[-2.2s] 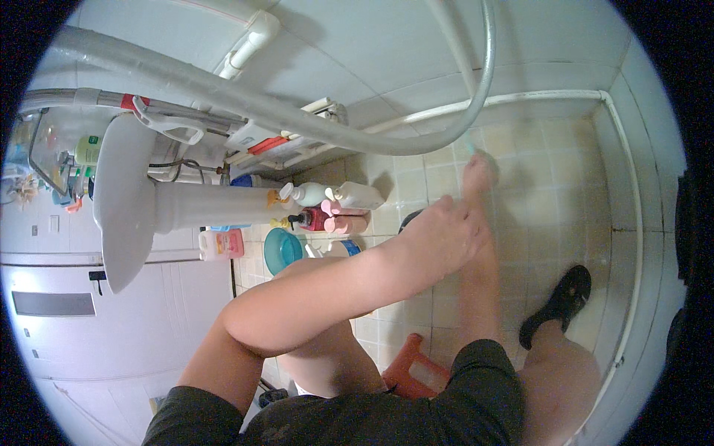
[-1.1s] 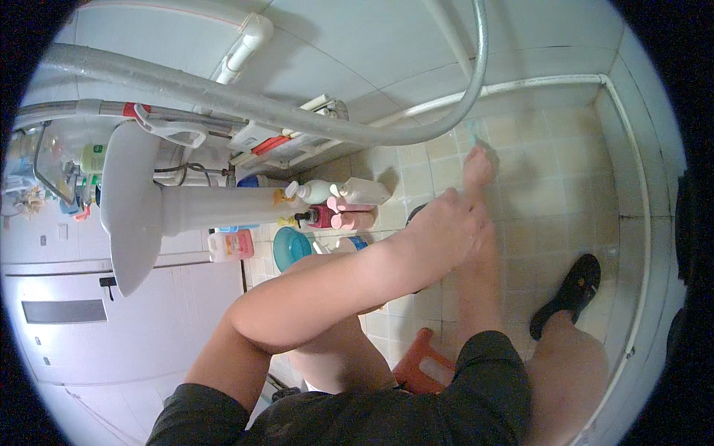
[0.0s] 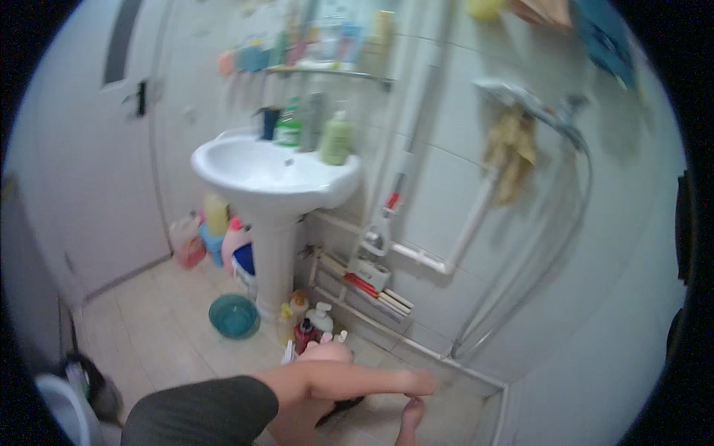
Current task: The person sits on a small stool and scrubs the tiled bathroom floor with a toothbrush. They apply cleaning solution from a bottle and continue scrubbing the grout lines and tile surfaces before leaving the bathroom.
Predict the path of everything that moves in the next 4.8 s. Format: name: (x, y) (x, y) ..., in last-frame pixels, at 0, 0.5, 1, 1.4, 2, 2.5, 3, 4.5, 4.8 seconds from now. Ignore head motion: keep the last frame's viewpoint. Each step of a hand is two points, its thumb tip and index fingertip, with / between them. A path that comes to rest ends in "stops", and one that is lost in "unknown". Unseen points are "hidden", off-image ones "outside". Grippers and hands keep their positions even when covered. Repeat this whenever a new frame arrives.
teal toothbrush: (422, 386) (457, 401) (454, 395) (439, 397) (443, 403) (428, 393) (403, 373) stops
silver shower hose: (552, 262) (537, 267) (501, 310) stops
left hand: (420, 395)/(424, 392) (398, 347)/(427, 315) (396, 417)/(430, 402) (368, 376)/(391, 363) (407, 407)/(411, 406) (394, 414)/(397, 407) (382, 411)/(392, 405) (374, 421)/(385, 416) (375, 424)/(387, 419)
right hand: (415, 395)/(418, 395) (455, 409)/(455, 411) (454, 403)/(458, 403) (436, 410)/(437, 413) (440, 414)/(445, 414) (428, 398)/(432, 395) (406, 382)/(408, 378) stops

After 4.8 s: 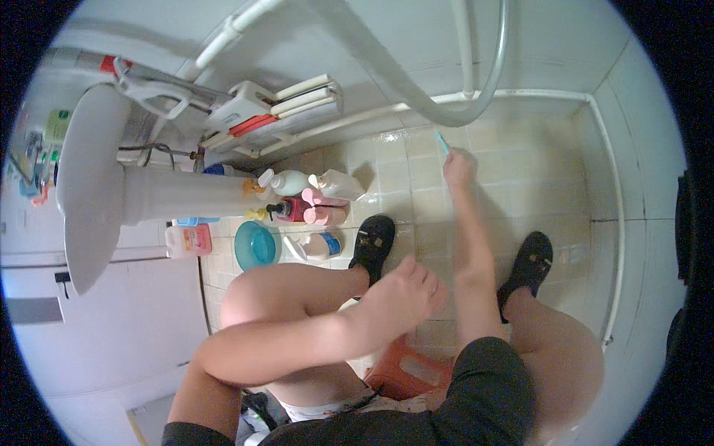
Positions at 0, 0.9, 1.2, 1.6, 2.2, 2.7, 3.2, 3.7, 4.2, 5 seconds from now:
teal toothbrush: (443, 143) (487, 190) (452, 213) (439, 236) (431, 258) (431, 258) hidden hidden hidden hidden
left hand: (413, 303)/(429, 281) (377, 269)/(380, 254) (349, 293)/(350, 289) (382, 358)/(385, 354) (363, 382)/(365, 375) (156, 399)/(160, 395) (79, 337)/(83, 329) (104, 180)/(114, 175) (115, 199)/(121, 196) (75, 289)/(71, 286)
right hand: (448, 155)/(450, 151) (507, 205)/(520, 203) (466, 229)/(474, 229) (440, 255)/(448, 252) (420, 327)/(424, 309) (113, 253)/(117, 262) (71, 100)/(69, 105) (94, 157)/(88, 164) (45, 101)/(45, 115) (102, 229)/(101, 205)

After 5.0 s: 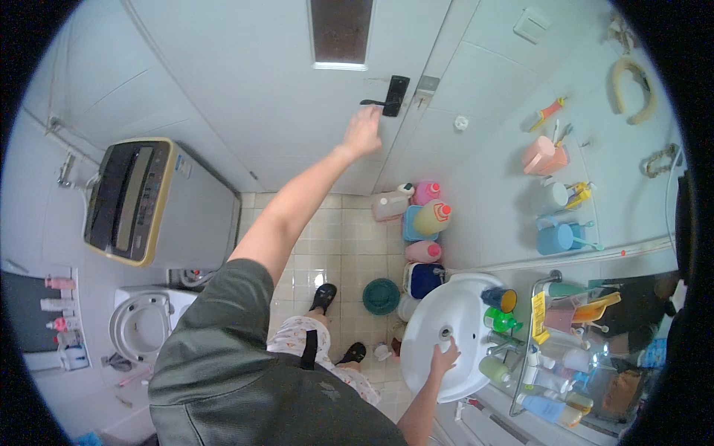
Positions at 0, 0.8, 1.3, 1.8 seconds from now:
white bathroom door with black handle: (307, 100) (282, 133) (130, 223) (136, 210)
left hand: (374, 138)/(377, 120) (309, 249)/(310, 229) (168, 310)/(162, 304) (207, 283)/(203, 283)
right hand: (437, 349)/(449, 343) (423, 328)/(426, 323) (387, 257)/(389, 244) (366, 136)/(368, 133)

